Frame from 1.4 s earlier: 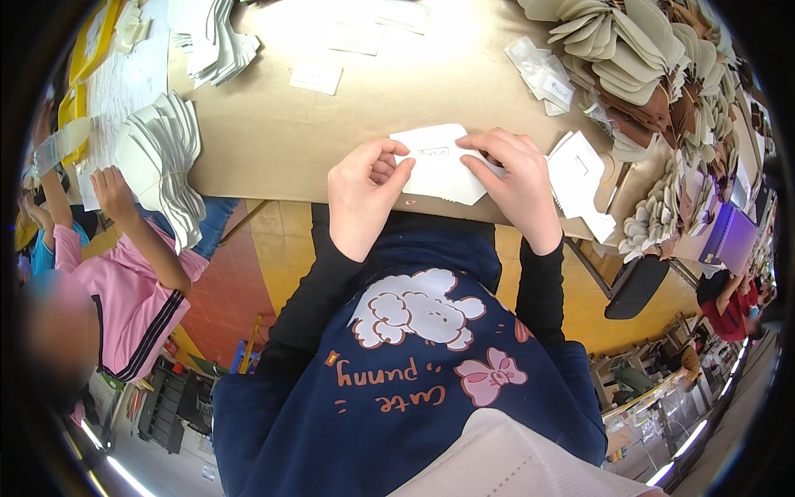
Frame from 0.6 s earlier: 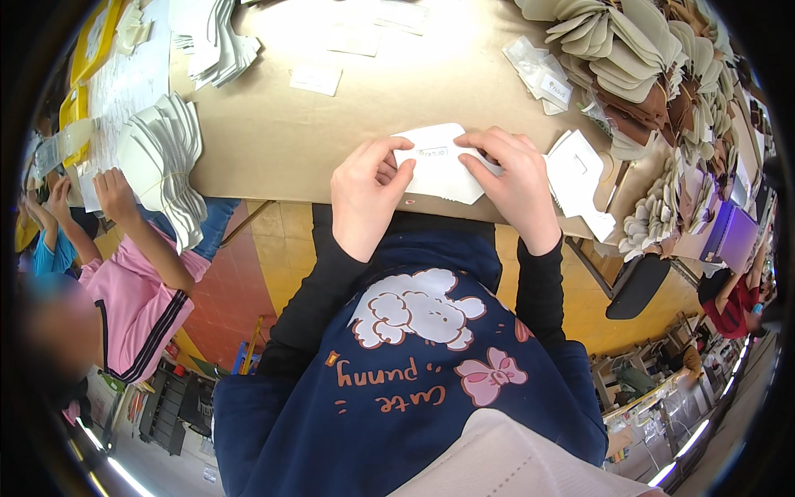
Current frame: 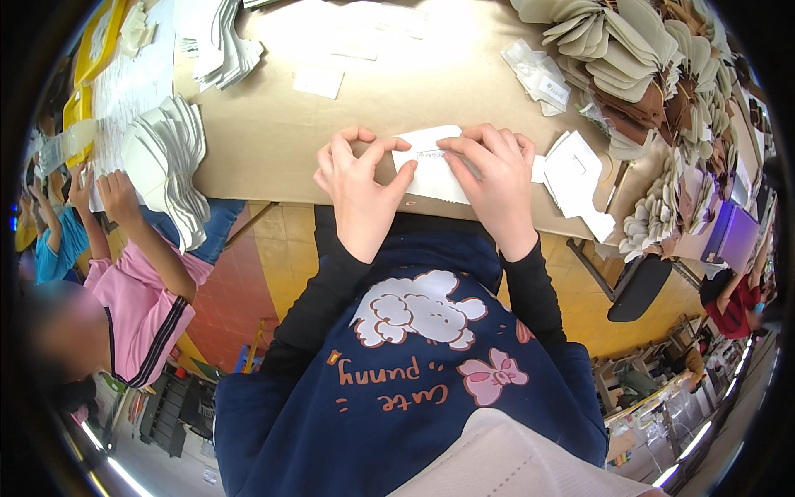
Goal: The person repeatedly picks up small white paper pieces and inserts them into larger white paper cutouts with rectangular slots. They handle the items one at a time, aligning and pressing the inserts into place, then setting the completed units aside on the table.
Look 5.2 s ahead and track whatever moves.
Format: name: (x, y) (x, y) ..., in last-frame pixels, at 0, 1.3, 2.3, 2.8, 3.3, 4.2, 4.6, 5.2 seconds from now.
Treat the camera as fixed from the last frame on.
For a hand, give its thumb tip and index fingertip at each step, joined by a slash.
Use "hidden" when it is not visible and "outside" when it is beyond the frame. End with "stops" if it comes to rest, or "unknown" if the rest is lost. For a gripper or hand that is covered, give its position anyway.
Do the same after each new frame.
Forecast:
white slotted cutout: (435, 166) (445, 212) (460, 208) (470, 202) (587, 188) stops
small white printed label: (430, 154) (433, 198) (459, 190) (467, 183) (590, 177) stops
white slotted cutout: hidden hidden hidden hidden hidden outside (448, 103) (555, 217)
left hand: (407, 166)/(401, 148) (429, 210)/(433, 204) (450, 180)/(452, 173) (459, 192)/(459, 170) (330, 76)/(304, 47) outside (388, 119)/(395, 120) (394, 113)/(372, 61)
right hand: (449, 158)/(449, 147) (471, 207)/(462, 195) (475, 195)/(473, 191) (483, 193)/(485, 184) (605, 192)/(630, 166) (451, 145)/(449, 126) (489, 152)/(507, 135) (563, 200)/(558, 184)

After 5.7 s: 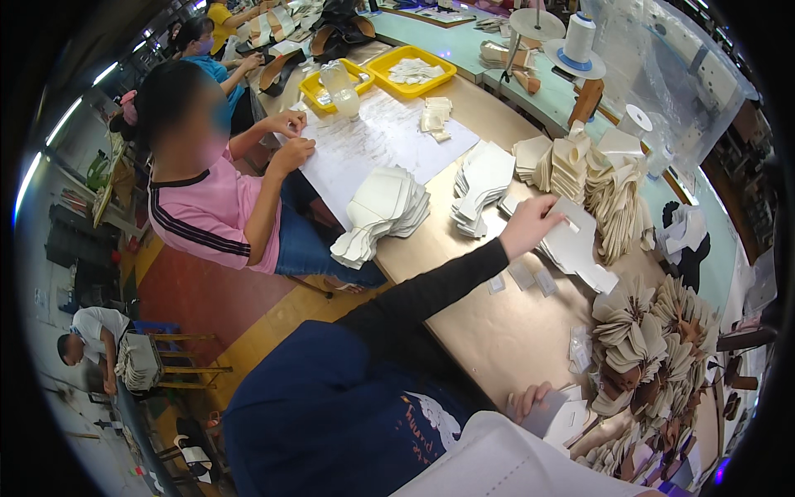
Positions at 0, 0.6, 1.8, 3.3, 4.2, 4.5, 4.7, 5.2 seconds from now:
white slotted cutout: (542, 413) (557, 384) (559, 383) (534, 384) (510, 359) stops
small white printed label: (494, 282) (495, 279) (511, 327) (528, 346) stops
left hand: (558, 220)/(557, 212) (487, 284)/(494, 262) (502, 326)/(502, 316) (503, 332)/(515, 320) (500, 343)/(498, 336) (499, 344)/(498, 337) (499, 344)/(499, 338) (498, 347)/(508, 343)
right hand: (547, 404)/(537, 399) (558, 374)/(551, 370) (557, 374)/(550, 367) (550, 387)/(563, 368) (522, 366)/(531, 360) stops

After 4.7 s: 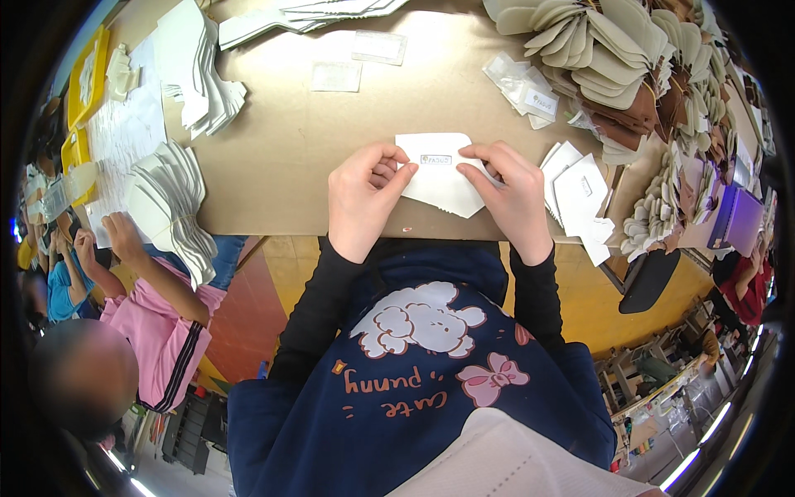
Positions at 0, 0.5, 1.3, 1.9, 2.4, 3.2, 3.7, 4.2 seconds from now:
white slotted cutout: (440, 173) (441, 177) (448, 199) (573, 188) (533, 190) (447, 183) stops
left hand: (409, 167)/(402, 160) (411, 172)/(418, 157) (418, 189)/(416, 179) (462, 225)/(454, 171) (461, 228)/(459, 181) (411, 172)/(405, 165) (415, 175)/(406, 170) (415, 175)/(404, 172)
right hand: (463, 168)/(468, 153) (462, 172)/(466, 155) (476, 183)/(486, 172) (589, 187)/(593, 163) (555, 187)/(555, 165) (474, 183)/(481, 169) (473, 183)/(479, 170) unknown

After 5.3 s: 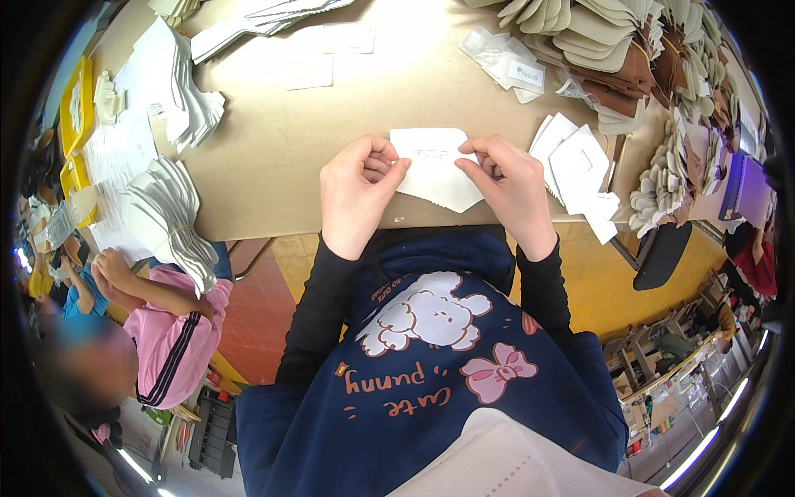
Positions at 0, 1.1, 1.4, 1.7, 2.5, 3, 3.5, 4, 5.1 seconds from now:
white slotted cutout: (435, 168) (435, 167) (434, 168) (434, 167) (434, 166) (436, 167) (435, 168) (431, 166) (444, 211)
small white printed label: (431, 154) (430, 154) (430, 155) (432, 155) (430, 153) (430, 154) (432, 154) (429, 153) (444, 200)
left hand: (403, 161)/(391, 161) (404, 164)/(401, 146) (399, 162)/(402, 147) (403, 166)/(413, 160) (410, 167)/(395, 122) (421, 164)/(394, 116) (412, 160)/(383, 116) (403, 152)/(376, 113) (424, 188)/(422, 158)
right hand: (462, 164)/(467, 149) (459, 162)/(458, 148) (455, 166)/(454, 145) (455, 165)/(452, 143) (453, 164)/(452, 143) (455, 163)/(452, 141) (452, 163)/(454, 141) (448, 158)/(453, 128) (455, 189)/(448, 180)

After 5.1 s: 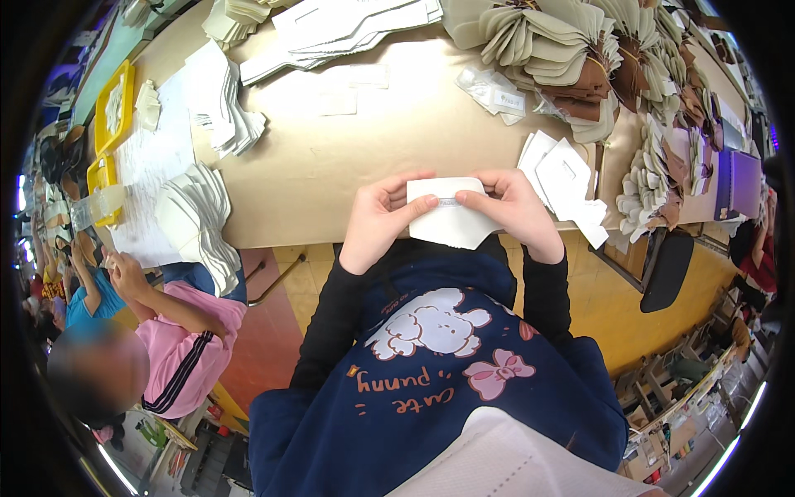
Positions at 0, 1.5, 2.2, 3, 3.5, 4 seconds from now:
white slotted cutout: (448, 215) (459, 210) (462, 216) (461, 217) (453, 204) (566, 188)
small white printed label: (447, 201) (456, 192) (460, 198) (460, 200) (451, 187) (568, 180)
left hand: (430, 194)/(428, 171) (439, 205)/(442, 187) (443, 209)/(448, 191) (446, 211)/(447, 190) (441, 195)/(443, 181) (352, 113)/(321, 86)
right hand: (456, 194)/(451, 191) (463, 206)/(459, 196) (466, 213)/(460, 202) (467, 213)/(458, 201) (464, 199)/(456, 187) (586, 195)/(594, 167)

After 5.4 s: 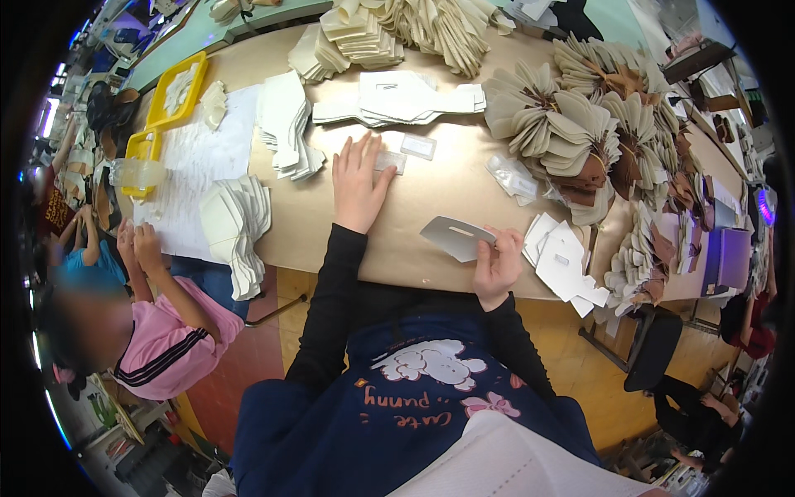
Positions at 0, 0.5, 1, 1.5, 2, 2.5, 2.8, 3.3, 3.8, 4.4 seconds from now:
white slotted cutout: (457, 239) (465, 231) (470, 227) (517, 245) (549, 227) (534, 231) (542, 229) (527, 226) (453, 244) (454, 246)
small white printed label: (390, 162) (400, 178) (397, 176) (450, 230) stops
left hand: (389, 167)/(380, 142) (408, 184)/(396, 174) (399, 182)/(395, 181) (460, 215)/(465, 207) (461, 277)/(454, 234) (464, 273)/(465, 229) (428, 236)/(425, 213) (431, 221)/(429, 218) (428, 239)/(424, 225) (428, 243)/(424, 237)
right hand: (480, 239)/(484, 228) (486, 234)/(491, 223) (495, 232)/(499, 222) (531, 249)/(536, 234) (560, 237)/(558, 224) (549, 236)/(546, 223) (555, 234)/(552, 223) (540, 232)/(538, 220) (475, 248)/(477, 230) (475, 244)/(477, 233)

